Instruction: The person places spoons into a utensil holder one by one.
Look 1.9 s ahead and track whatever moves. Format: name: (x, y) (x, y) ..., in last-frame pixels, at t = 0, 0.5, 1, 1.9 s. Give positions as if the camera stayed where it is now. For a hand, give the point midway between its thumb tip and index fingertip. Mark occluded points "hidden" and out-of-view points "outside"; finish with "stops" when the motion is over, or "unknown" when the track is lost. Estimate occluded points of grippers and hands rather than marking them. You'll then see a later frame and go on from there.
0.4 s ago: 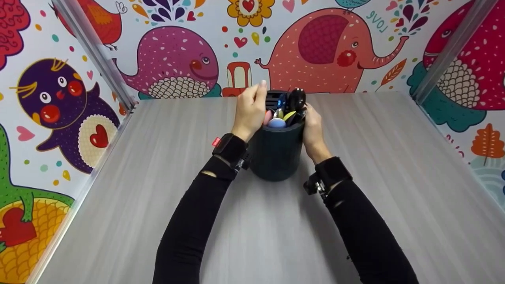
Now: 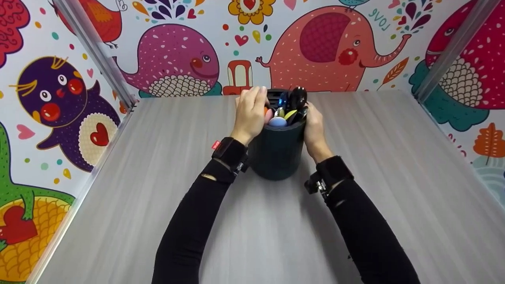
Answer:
left hand: (265, 101) (266, 102) (255, 98) (254, 102)

